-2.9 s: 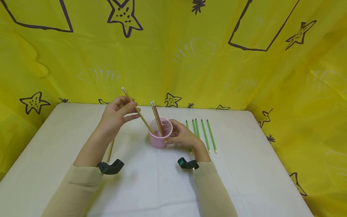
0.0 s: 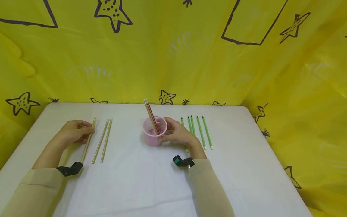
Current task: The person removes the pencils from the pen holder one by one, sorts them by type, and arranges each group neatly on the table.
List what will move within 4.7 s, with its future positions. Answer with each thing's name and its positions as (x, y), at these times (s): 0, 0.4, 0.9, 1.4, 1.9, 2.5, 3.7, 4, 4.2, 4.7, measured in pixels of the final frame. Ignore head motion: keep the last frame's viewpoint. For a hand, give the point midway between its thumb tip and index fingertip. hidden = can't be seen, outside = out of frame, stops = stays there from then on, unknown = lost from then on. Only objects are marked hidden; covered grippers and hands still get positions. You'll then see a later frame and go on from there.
gold pencil: (151, 118) (151, 118) (151, 118) (151, 118) (151, 118) (151, 118) (124, 109) (118, 116) (116, 122) (118, 132)
left hand: (96, 129) (96, 129) (103, 118) (134, 112) (146, 108) (149, 109) (120, 95) (117, 99) (117, 104) (121, 114)

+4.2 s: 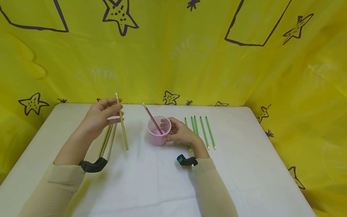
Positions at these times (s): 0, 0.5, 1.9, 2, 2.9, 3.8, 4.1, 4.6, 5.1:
gold pencil: (122, 122) (123, 132) (126, 137) (126, 137) (124, 137) (118, 142) (111, 132) stops
left hand: (123, 104) (127, 114) (130, 120) (130, 120) (129, 121) (124, 123) (130, 117) (148, 115) (151, 115)

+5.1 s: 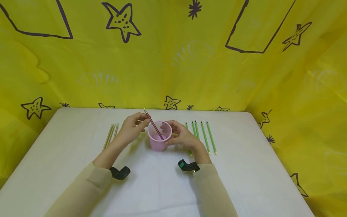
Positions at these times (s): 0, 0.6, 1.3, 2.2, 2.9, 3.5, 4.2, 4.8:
red pencil: (154, 125) (153, 125) (151, 124) (147, 117) (135, 125) (132, 140) (131, 143) (128, 146)
left hand: (152, 120) (152, 120) (151, 118) (142, 107) (135, 111) (138, 125) (137, 129) (135, 130)

